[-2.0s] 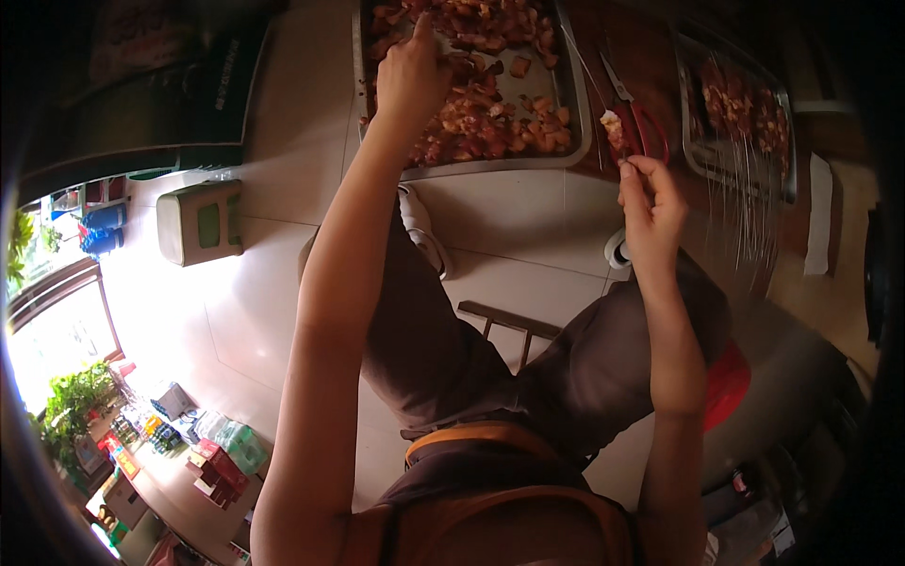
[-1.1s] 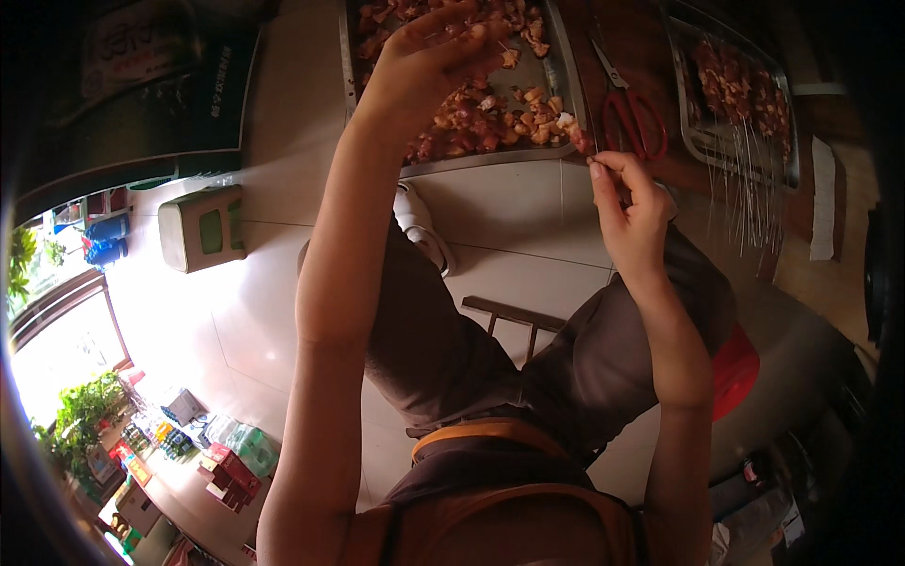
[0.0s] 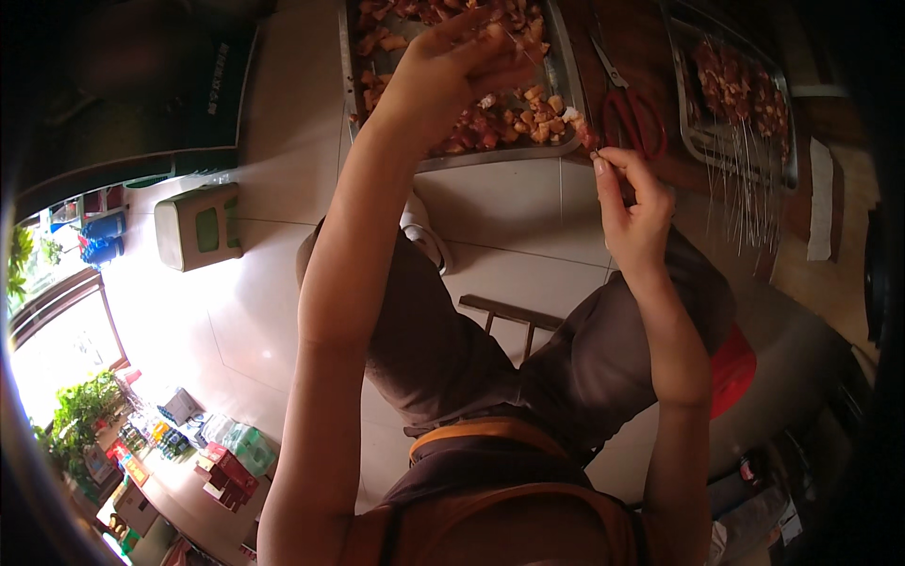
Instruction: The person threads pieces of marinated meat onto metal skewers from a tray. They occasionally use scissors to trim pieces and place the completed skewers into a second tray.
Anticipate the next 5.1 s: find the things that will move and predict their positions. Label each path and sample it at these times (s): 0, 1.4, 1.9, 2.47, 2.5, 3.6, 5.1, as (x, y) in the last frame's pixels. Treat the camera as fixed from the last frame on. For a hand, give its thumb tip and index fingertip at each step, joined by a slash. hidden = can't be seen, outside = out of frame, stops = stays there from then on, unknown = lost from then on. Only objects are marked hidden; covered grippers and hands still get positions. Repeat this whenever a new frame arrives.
metal skewer: (568, 113) (556, 104) (582, 103) (573, 101) (567, 103) (564, 98) (534, 122)
pale meat piece: (492, 31) (533, 75) (563, 73) (552, 68) (546, 72) (547, 74) hidden
marinated meat piece: hidden hidden hidden (461, 33) (469, 31) (535, 52) hidden
left hand: (494, 41)/(494, 15) (523, 72)/(477, 7) (420, 58)/outside (461, 34)/(459, 11) (458, 32)/(460, 11) (463, 110)/(469, 44) (441, 35)/(444, 13)
right hand: (598, 164)/(601, 162) (587, 162)/(580, 159) (607, 158)/(603, 156) (602, 160)/(599, 158) (599, 162)/(595, 160) (594, 152)/(591, 151) (578, 173)/(580, 170)

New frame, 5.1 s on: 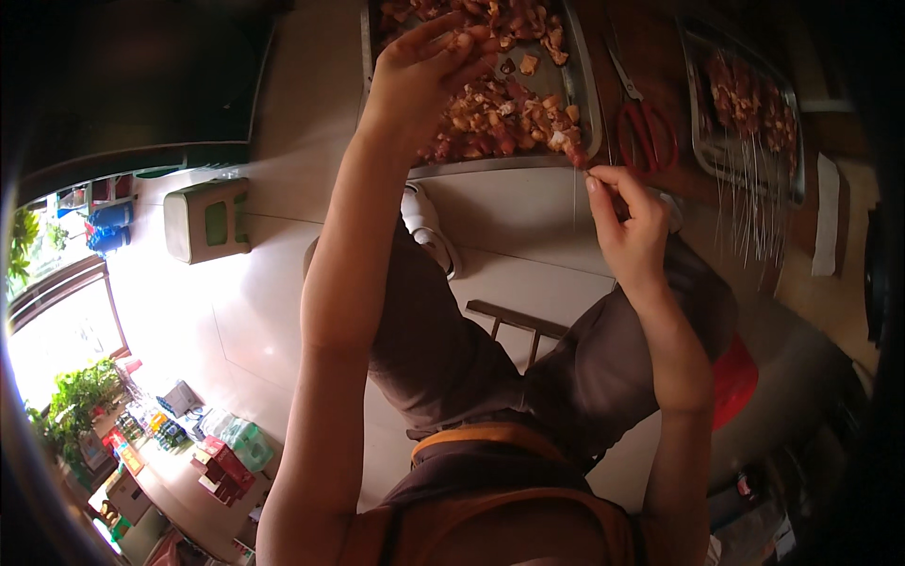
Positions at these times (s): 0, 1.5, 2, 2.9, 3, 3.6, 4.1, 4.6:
metal skewer: (552, 130) (594, 106) (593, 107) (561, 123) (561, 124) (697, 76) (707, 113) (707, 113)
marinated meat piece: (470, 40) (582, 74) (581, 73) (543, 95) (542, 94) hidden hidden hidden
marinated meat piece: hidden hidden (495, 75) (507, 49) (515, 55) (686, 27) hidden hidden
left hand: (463, 40)/(466, 18) (498, 120)/(531, 78) (497, 88)/(508, 49) (492, 50)/(495, 25) (494, 51)/(501, 27) (540, 107)/(531, 56) (470, 70)/(483, 11) (466, 57)/(468, 6)
right hand: (593, 181)/(594, 179) (618, 167)/(611, 163) (619, 169)/(613, 165) (601, 179)/(597, 177) (602, 179)/(598, 178) (706, 142)/(706, 134) (594, 176)/(608, 185) (567, 200)/(567, 205)

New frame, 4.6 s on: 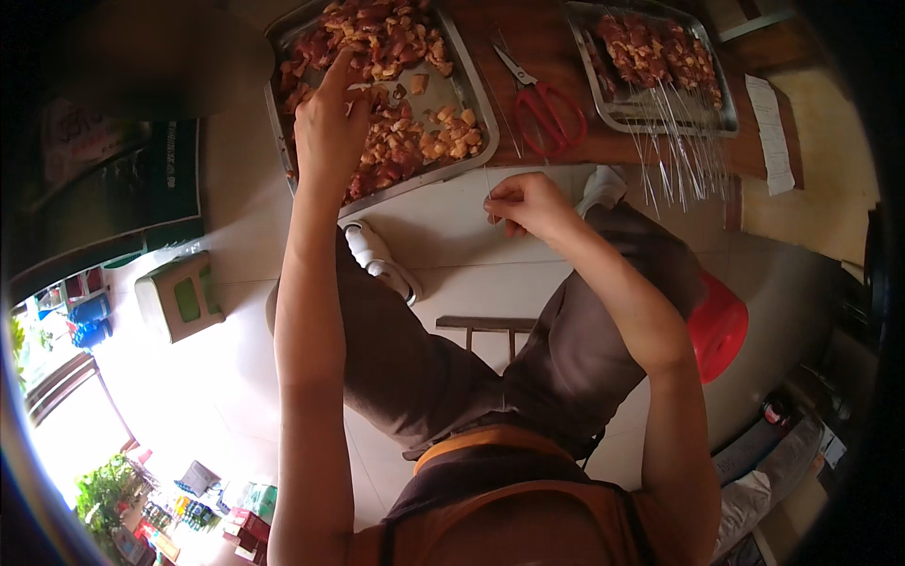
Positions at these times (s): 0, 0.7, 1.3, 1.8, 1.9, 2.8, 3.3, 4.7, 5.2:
metal skewer: (485, 181) (427, 170) (514, 69) (474, 97) (452, 113) (459, 96) (441, 114) (424, 127) (444, 92)
fatty meat piece: hidden hidden hidden hidden hidden (369, 97) (368, 98) (382, 89) (420, 75)
left hand: (357, 95)/(348, 48) (344, 66)/(377, 53) (355, 99)/(350, 72) (359, 94)/(351, 64) (350, 75)/(351, 53) (355, 115)/(354, 80) (363, 119)/(365, 86) (382, 89)/(386, 62) (408, 130)/(400, 95)
right hand: (490, 199)/(492, 204) (509, 220)/(507, 216) (553, 137)/(536, 124) (522, 150)/(509, 141) (516, 159)/(504, 148) (522, 158)/(510, 133) (511, 166)/(497, 143) (491, 170)/(479, 148) (503, 135)/(494, 118)

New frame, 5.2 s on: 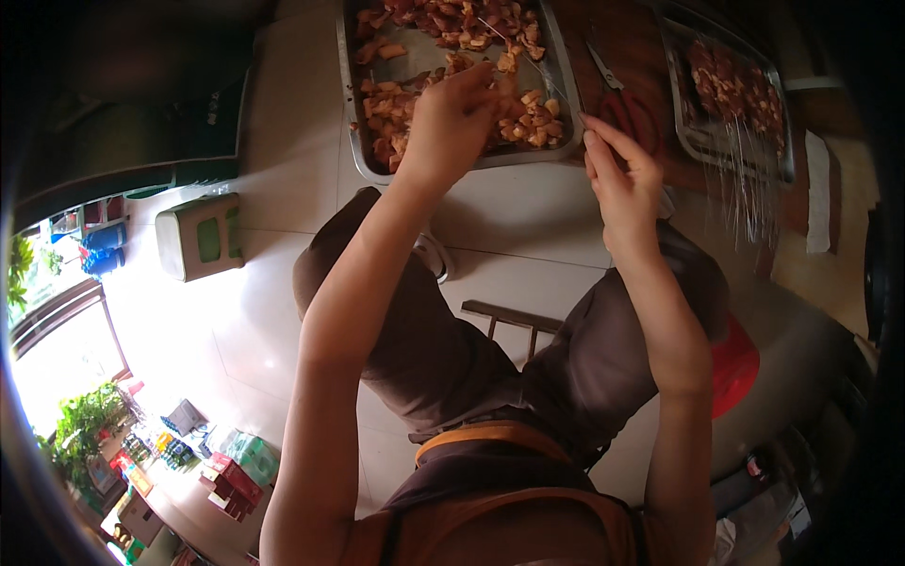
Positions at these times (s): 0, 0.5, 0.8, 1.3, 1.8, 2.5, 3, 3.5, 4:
metal skewer: (549, 78) (559, 56) (538, 70) (528, 92) (535, 97) (536, 99) (532, 98) (531, 98) (549, 84)
fatty meat piece: (515, 54) (531, 30) (506, 39) hidden hidden hidden (496, 62) (497, 63) (535, 65)
marinated meat strip: hidden hidden (449, 70) (467, 57) (452, 41) (471, 50) (452, 39) (471, 43) (524, 46)
left hand: (491, 107)/(488, 70) (433, 103)/(427, 43) (457, 80)/(435, 23) (457, 61)/(443, 21) (437, 49)/(413, 1) (474, 56)/(463, 21) (424, 40)/(431, 22) (433, 37)/(430, 15) (499, 112)/(467, 48)
right hand: (588, 135)/(582, 116) (593, 115)/(586, 98) (580, 133)/(570, 111) (582, 154)/(568, 131) (592, 164)/(579, 141) (586, 162)/(576, 138) (587, 164)/(578, 138) (583, 165)/(574, 142) (598, 150)/(595, 135)

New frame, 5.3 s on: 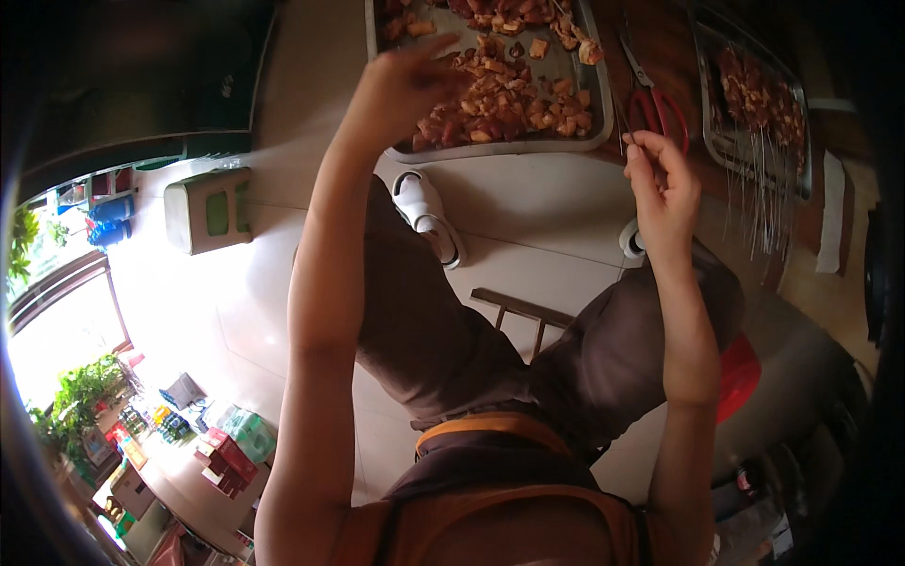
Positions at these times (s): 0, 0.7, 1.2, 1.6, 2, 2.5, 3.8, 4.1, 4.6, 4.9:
metal skewer: (600, 74) (550, 106) (576, 82) (615, 86) (619, 87) (588, 110) (570, 91) (574, 77) (689, 73) (715, 105)
fatty meat piece: (590, 52) (582, 69) (577, 81) (614, 81) (619, 83) (591, 114) hidden hidden (695, 76) hidden
red meat chunk: (460, 74) (483, 31) (562, 49) (605, 59) (609, 60) (578, 90) hidden hidden hidden hidden
red meat chunk: hidden hidden hidden hidden (503, 72) (485, 20) (546, 45) (553, 33) (674, 18) hidden
left hand: (454, 85)/(459, 35) (482, 41)/(470, 4) (573, 107)/(532, 46) (499, 107)/(504, 53) (499, 95)/(510, 56) (469, 24)/(475, 1) (554, 53)/(554, 33) (577, 81)/(573, 41) (533, 81)/(506, 30) (512, 67)/(484, 23)
right hand: (629, 148)/(627, 139) (590, 162)/(588, 151) (603, 136)/(593, 133) (631, 138)/(620, 135) (635, 138)/(624, 131) (621, 167)/(614, 159) (604, 147)/(597, 141) (601, 132)/(594, 136) (708, 118)/(712, 110) (750, 125)/(759, 122)

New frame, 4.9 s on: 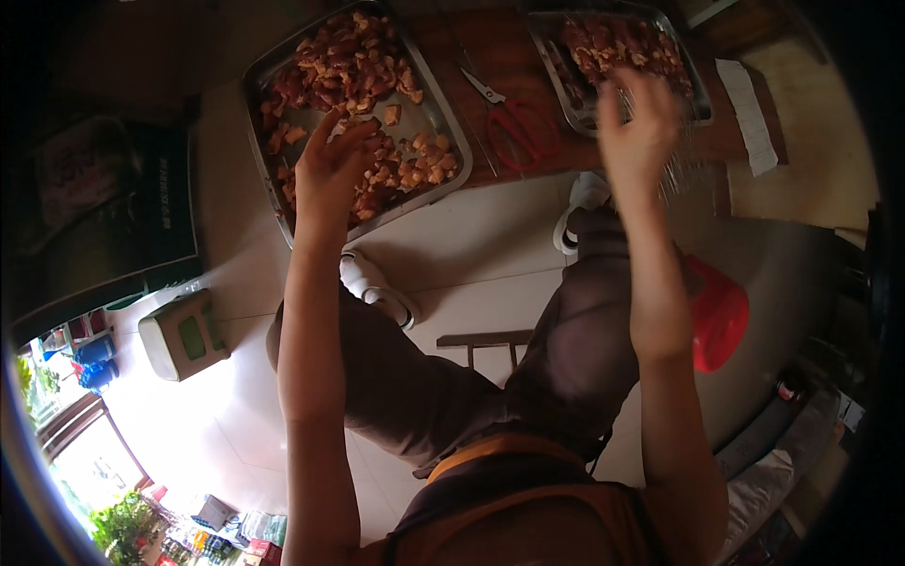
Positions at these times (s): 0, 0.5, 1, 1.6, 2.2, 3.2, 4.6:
metal skewer: (488, 158) (488, 158) (488, 158) (488, 158) (470, 190) (555, 18) (439, 133)
marinated meat piece: hidden hidden hidden hidden hidden (299, 126) (356, 89)
left hand: (367, 146)/(339, 113) (351, 140)/(330, 113) (346, 139)/(325, 113) (346, 139)/(327, 111) (346, 132)/(326, 107) (307, 131)/(287, 104) (343, 96)/(339, 72)
right hand: (600, 86)/(609, 78) (528, 153)/(537, 138) (520, 146)/(534, 126) (510, 159)/(532, 143) (480, 208)/(487, 207) outside (499, 179)/(493, 167)

